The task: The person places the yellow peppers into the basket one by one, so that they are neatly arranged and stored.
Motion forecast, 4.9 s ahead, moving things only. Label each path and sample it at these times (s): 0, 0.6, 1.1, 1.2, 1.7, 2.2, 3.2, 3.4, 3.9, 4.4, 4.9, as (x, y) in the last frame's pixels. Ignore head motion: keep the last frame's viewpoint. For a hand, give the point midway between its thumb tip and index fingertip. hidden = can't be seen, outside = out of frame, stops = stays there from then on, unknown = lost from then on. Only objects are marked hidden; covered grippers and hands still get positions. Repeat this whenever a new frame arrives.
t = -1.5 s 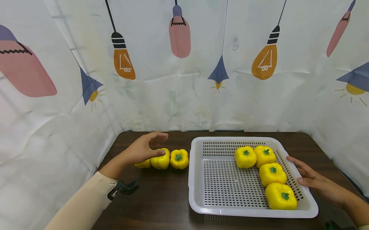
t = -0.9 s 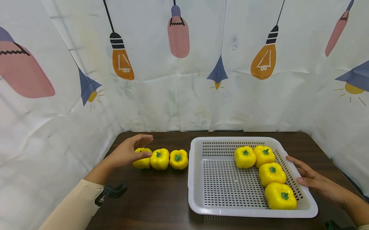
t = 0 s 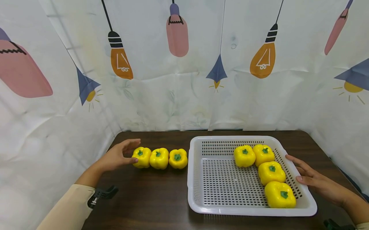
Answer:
yellow bell pepper: (142, 158) (141, 157) (141, 157) (140, 155) (141, 146) (149, 142) (175, 143) (182, 143) (198, 149) (212, 154) (221, 156)
left hand: (132, 151) (132, 155) (131, 155) (130, 154) (129, 144) (137, 140) (165, 142) (172, 143) (189, 148) (204, 154) (214, 156)

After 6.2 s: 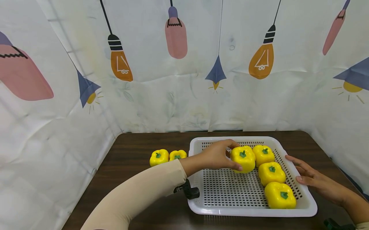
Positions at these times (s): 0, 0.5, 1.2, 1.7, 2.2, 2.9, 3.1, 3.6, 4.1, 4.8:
yellow bell pepper: (243, 159) (249, 162) (250, 167) (250, 169) (250, 172) stops
left hand: (237, 159) (244, 162) (245, 167) (246, 170) (245, 172) (244, 173) (243, 170) (233, 159) (212, 152) (182, 149)

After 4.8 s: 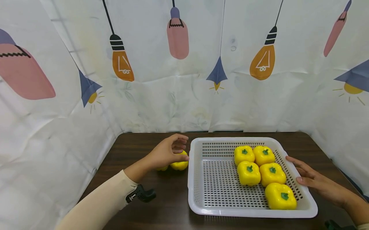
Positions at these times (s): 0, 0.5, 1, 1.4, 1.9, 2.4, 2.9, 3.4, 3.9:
yellow bell pepper: (162, 168) (162, 168) (162, 168) (162, 168) (160, 160) (156, 156) (162, 152) (178, 155) (198, 163)
left hand: (183, 149) (163, 148) (153, 152) (150, 157) (150, 159) (146, 155) (152, 152) (169, 155) (188, 164)

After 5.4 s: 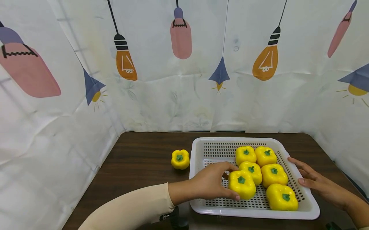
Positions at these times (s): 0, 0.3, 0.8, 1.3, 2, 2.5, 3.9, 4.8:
yellow bell pepper: (242, 185) (246, 188) (254, 192) (256, 193) stops
left hand: (236, 187) (240, 190) (247, 193) (250, 194) (252, 195) (252, 196) (229, 174) (188, 155)

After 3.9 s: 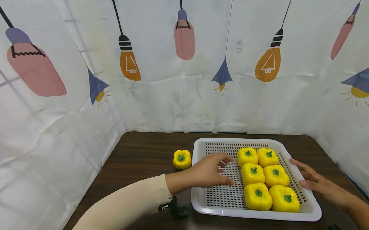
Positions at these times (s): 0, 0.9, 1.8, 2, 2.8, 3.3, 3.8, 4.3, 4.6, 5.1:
yellow bell pepper: (182, 160) (182, 160) (182, 160) (182, 159) (182, 160) (180, 155) (182, 151) (192, 153) (200, 157) (214, 169)
left hand: (231, 174) (190, 155) (174, 156) (174, 158) (175, 160) (172, 155) (173, 151) (185, 154) (192, 158) (207, 170)

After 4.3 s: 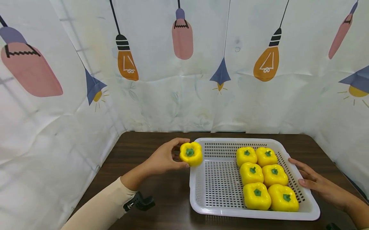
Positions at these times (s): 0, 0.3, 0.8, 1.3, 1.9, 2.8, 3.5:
yellow bell pepper: (191, 154) (199, 158) (213, 170) (225, 177) (230, 183) (230, 189) (229, 190)
left hand: (184, 154) (191, 158) (206, 170) (218, 177) (224, 183) (223, 191) (223, 191)

